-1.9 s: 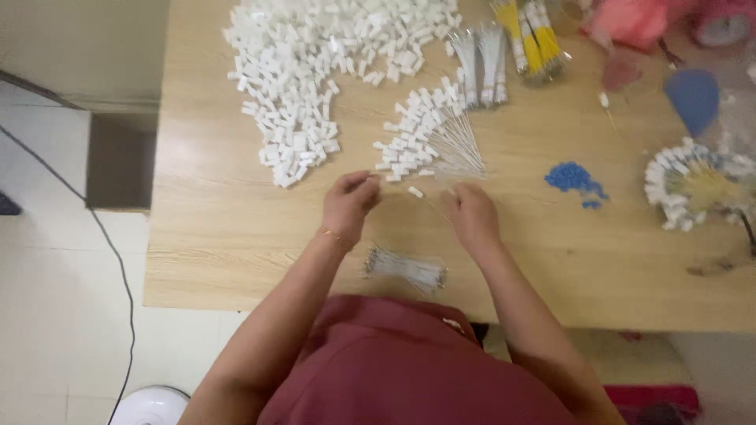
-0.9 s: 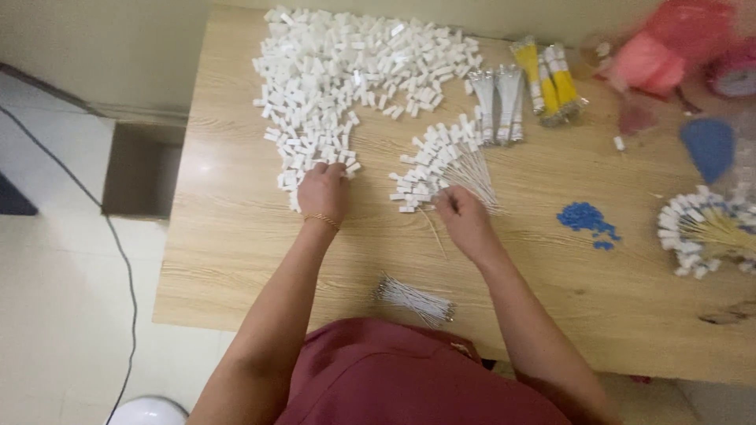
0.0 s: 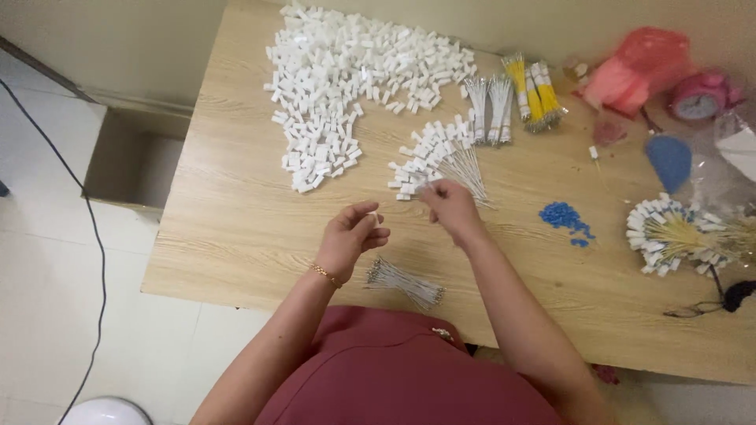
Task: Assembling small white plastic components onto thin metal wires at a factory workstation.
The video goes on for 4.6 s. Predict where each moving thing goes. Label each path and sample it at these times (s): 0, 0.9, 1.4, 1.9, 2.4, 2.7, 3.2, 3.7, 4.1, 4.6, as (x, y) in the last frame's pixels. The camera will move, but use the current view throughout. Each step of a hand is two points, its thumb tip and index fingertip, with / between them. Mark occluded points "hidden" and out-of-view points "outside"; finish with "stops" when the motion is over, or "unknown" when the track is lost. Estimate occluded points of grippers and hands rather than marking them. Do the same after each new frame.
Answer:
small bunch of thin white wires: (432, 191) (432, 217) (430, 228) (421, 227) (420, 221) (420, 212) (455, 170) (425, 206) (421, 213) (438, 217)
white plastic connector: (376, 217) (404, 216) (401, 216) (400, 217) (405, 218) (400, 204) hidden hidden hidden hidden
left hand: (373, 217)/(376, 207) (398, 216)/(405, 205) (393, 210)/(395, 202) (395, 215)/(393, 207) (397, 212)/(394, 208) (393, 205)/(387, 197) (353, 164)/(352, 164) (364, 186)/(364, 177) (406, 208)/(409, 203) (412, 212)/(414, 208)
right hand: (424, 191)/(422, 196) (414, 220)/(416, 220) (414, 228)/(421, 230) (408, 228)/(416, 228) (412, 223)/(415, 222) (415, 211)/(417, 211) (449, 173)/(447, 167) (424, 206)/(421, 212) (422, 217)/(417, 220) (419, 214)/(424, 220)

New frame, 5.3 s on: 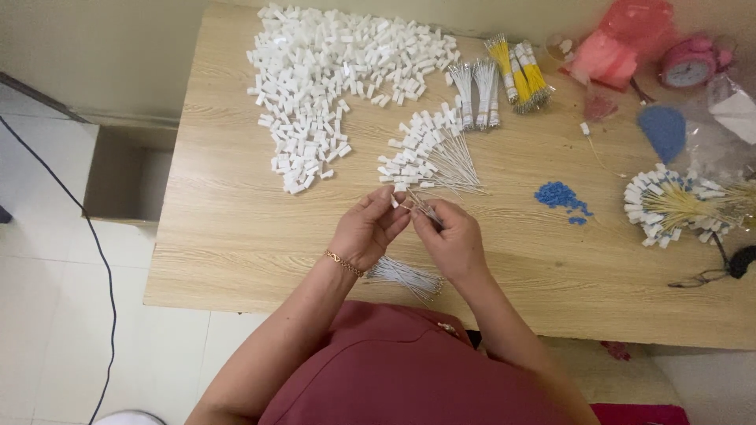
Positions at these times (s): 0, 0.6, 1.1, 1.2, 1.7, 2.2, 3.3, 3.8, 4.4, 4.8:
small bunch of thin white wires: (428, 211) (422, 210) (418, 205) (418, 201) (423, 181) (444, 166) (427, 209) (434, 214) (433, 211) (433, 217)
white plastic connector: (396, 201) (397, 205) (401, 200) (402, 197) (403, 176) hidden hidden hidden hidden hidden
left hand: (387, 192)/(393, 189) (393, 192)/(393, 193) (396, 188)/(392, 187) (397, 185)/(394, 185) (401, 168)/(386, 159) (345, 156)/(341, 160) (406, 203)/(406, 199) (392, 199)/(398, 195) (410, 211)/(410, 198) (393, 197)/(393, 184)
right hand: (412, 213)/(412, 210) (411, 212)/(416, 218) (410, 208)/(414, 208) (411, 203)/(416, 203) (415, 183)/(422, 193) (439, 169)/(433, 168) (415, 214)/(416, 212) (418, 213)/(418, 221) (421, 205)/(419, 223) (421, 216)/(421, 225)

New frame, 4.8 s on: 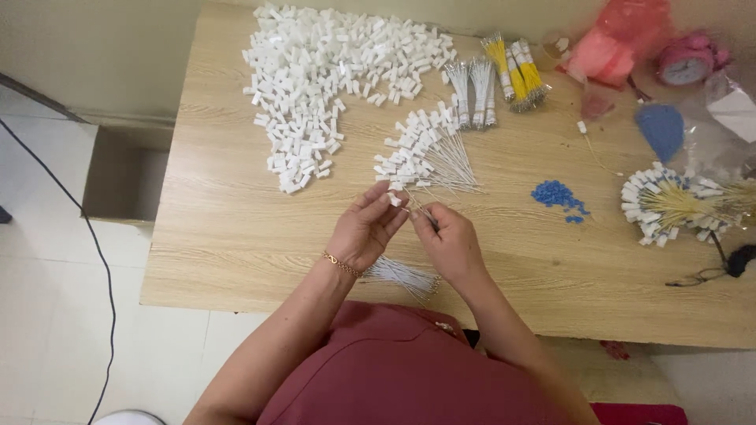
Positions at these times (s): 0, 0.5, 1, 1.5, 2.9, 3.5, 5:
small bunch of thin white wires: (428, 217) (427, 214) (418, 207) (418, 191) (429, 212) (439, 211) (425, 213)
left hand: (388, 197)/(388, 184) (390, 200)/(392, 185) (391, 198)/(390, 188) (401, 185)/(398, 179) (405, 197)/(405, 199) (407, 202)/(409, 194) (400, 201)/(401, 186)
right hand: (416, 216)/(416, 225) (414, 212)/(415, 221) (415, 212)/(415, 215) (418, 199)/(417, 203) (414, 213)/(417, 213) (420, 206)/(420, 204) (413, 209)/(420, 215)

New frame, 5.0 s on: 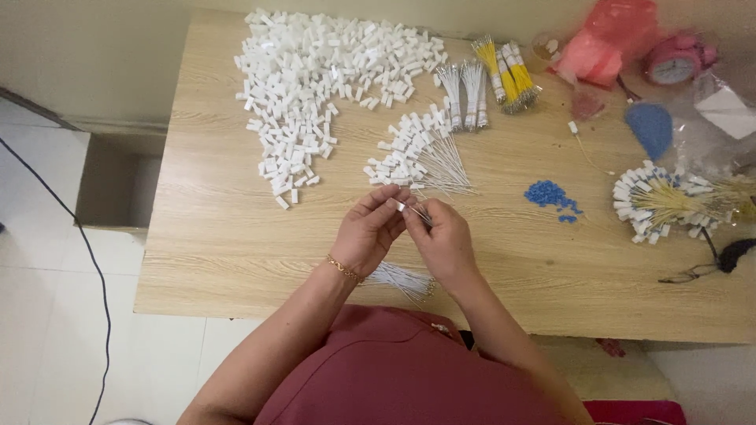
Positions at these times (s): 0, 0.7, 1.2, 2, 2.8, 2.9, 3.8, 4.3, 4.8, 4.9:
small bunch of thin white wires: (421, 215) (414, 207) (416, 189) (417, 208) (420, 213) (418, 215) (413, 209) (403, 201) stops
left hand: (395, 203)/(396, 188) (396, 202)/(397, 189) (318, 183)/(321, 178) (397, 195)/(401, 190) (377, 189)/(386, 185) (377, 189)/(387, 187) (384, 190)/(388, 192) (379, 186)/(382, 190) (383, 190)/(388, 193) (383, 194)/(387, 196)
right hand: (408, 211)/(415, 216) (406, 210)/(411, 212) (413, 186)/(410, 186) (409, 207)/(410, 210) (410, 214)/(410, 216) (407, 215)/(407, 218) (406, 212)/(410, 212) (397, 207)/(399, 213) stops

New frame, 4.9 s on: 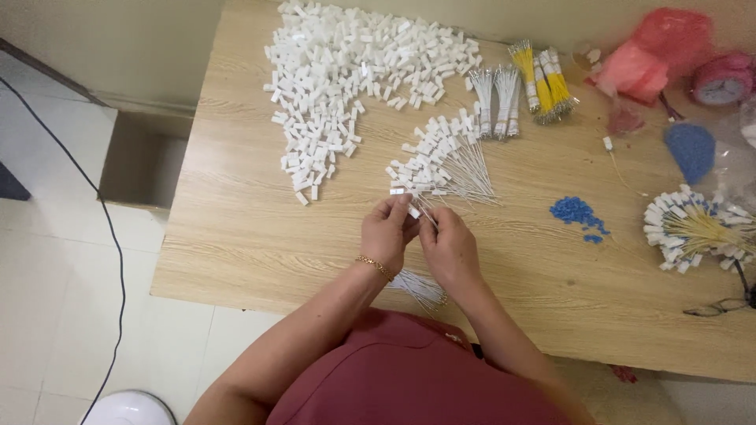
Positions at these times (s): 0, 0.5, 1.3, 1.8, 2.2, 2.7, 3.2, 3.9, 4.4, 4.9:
small bunch of thin white wires: (429, 215) (425, 205) (446, 213) (440, 216) (452, 220) (443, 227) (439, 221) (424, 209) (435, 205) (430, 214)
white plastic connector: hidden hidden hidden hidden (413, 211) (416, 211) (421, 211) (395, 194) (399, 240) (399, 240)
left hand: (405, 199)/(409, 201) (357, 188)/(358, 178) (403, 196)/(408, 188) (418, 208)/(424, 205) (409, 202)/(416, 194) (409, 197)/(415, 194) (412, 198)/(415, 195) (384, 195)/(374, 188) (318, 194)/(315, 187) (410, 209)/(411, 203)
right hand: (422, 221)/(424, 222) (415, 207)/(419, 212) (434, 212)/(433, 212) (448, 209)/(445, 209) (435, 218)/(437, 216) (430, 223)/(434, 219) (425, 220)/(429, 217) (417, 207)/(422, 213) (434, 206)/(435, 201) (427, 221)/(424, 219)

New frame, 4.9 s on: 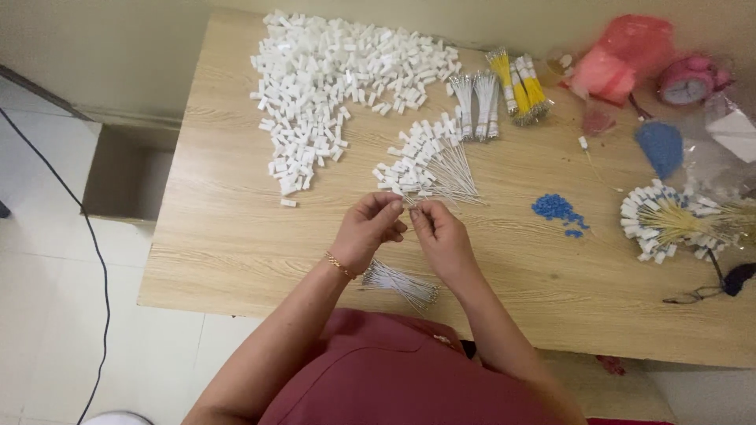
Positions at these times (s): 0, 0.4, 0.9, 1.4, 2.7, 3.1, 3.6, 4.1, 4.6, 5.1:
small bunch of thin white wires: (417, 209) (420, 218) (428, 222) (431, 225) (412, 204) (411, 210) (415, 208) (426, 222) stops
white plastic connector: hidden hidden (402, 208) (405, 208) (366, 222) (366, 222) hidden hidden hidden hidden
white plastic connector: (288, 203) (288, 203) (288, 203) (288, 203) (283, 202) (322, 206) (394, 213) (399, 210) stops
left hand: (398, 205)/(399, 199) (400, 207)/(402, 200) (389, 200)/(397, 194) (404, 207)/(406, 200) (305, 197)/(276, 197) (320, 206)/(316, 198) (386, 200)/(396, 190) (392, 210)/(389, 190) stops

